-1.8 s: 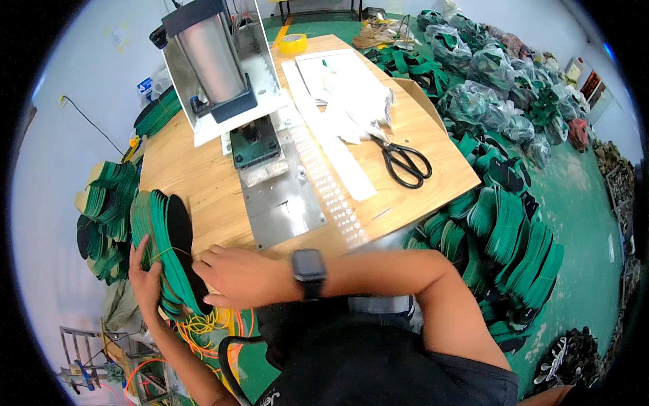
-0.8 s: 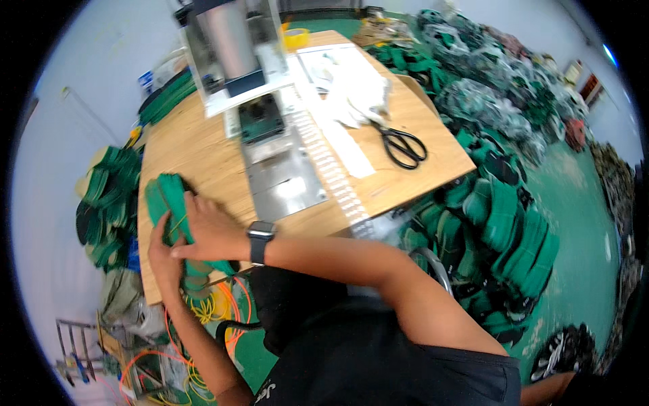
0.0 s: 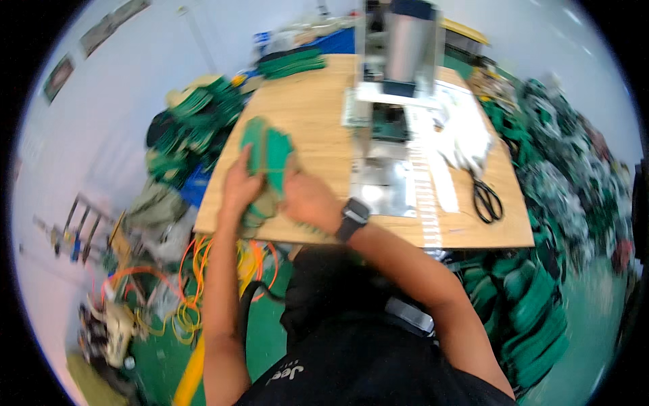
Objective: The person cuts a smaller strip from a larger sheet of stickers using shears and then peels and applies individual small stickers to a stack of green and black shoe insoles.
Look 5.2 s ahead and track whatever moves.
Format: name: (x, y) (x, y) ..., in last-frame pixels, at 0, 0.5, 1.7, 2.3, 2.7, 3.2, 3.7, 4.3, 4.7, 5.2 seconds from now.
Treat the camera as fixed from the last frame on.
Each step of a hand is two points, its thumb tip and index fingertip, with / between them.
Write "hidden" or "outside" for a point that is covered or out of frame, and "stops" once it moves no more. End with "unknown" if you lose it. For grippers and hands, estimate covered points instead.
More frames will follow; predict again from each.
loose stack of green and black insoles: (279, 167) (307, 166) (306, 176) (300, 186) (303, 204) (297, 202) (286, 207) (309, 207) (324, 212) (318, 224)
rubber-banded bundle of insoles: (255, 171) (287, 124) (276, 122) (276, 122) (276, 122) (275, 116) (301, 120) stops
left hand: (264, 170)/(252, 143) (280, 126)/(288, 106) outside (277, 216)/(275, 176) (277, 219)/(276, 184) (263, 151)/(252, 137) (269, 222)/(255, 183) (280, 227)/(266, 193) (287, 231)/(272, 202) (272, 243)/(254, 214)
right hand: (285, 206)/(298, 163) (313, 212)/(329, 173) (331, 197)/(337, 155) (327, 204)/(332, 179) (325, 202)/(312, 185) (321, 222)/(314, 182) (318, 220)/(308, 183) (347, 222)/(348, 185) (385, 211)/(393, 178) (391, 195)/(391, 179)

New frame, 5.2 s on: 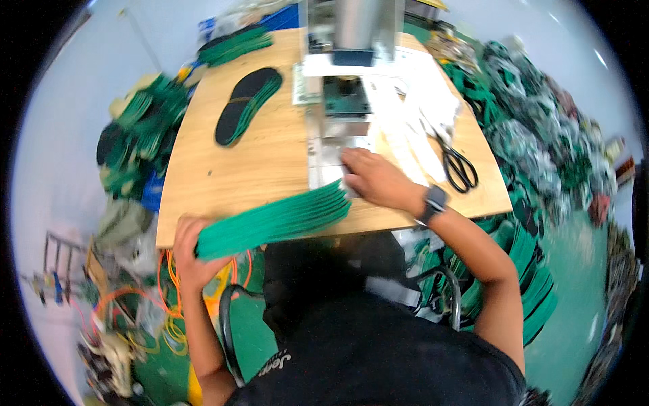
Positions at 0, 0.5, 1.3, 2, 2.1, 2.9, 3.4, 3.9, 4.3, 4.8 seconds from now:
loose stack of green and black insoles: (275, 221) (265, 211) (275, 208) (272, 208) (280, 212) (295, 194) (292, 201) (299, 184) (300, 187) (302, 181)
left hand: (231, 251)/(205, 224) (236, 234)/(215, 200) (250, 232)/(227, 200) (253, 240)/(226, 203) (255, 237)/(230, 204) (263, 228)/(252, 181) (262, 220)/(245, 181) (249, 207)/(237, 164) (265, 218)/(252, 170) (266, 213)/(252, 167)
right hand: (350, 174)/(347, 156) (313, 233)/(301, 175) (317, 217)/(310, 174) (326, 208)/(318, 172) (323, 215)/(319, 184) (337, 208)/(342, 167) (343, 206)/(348, 176) (358, 198)/(371, 156) (358, 200)/(366, 160) (361, 185)/(372, 148)

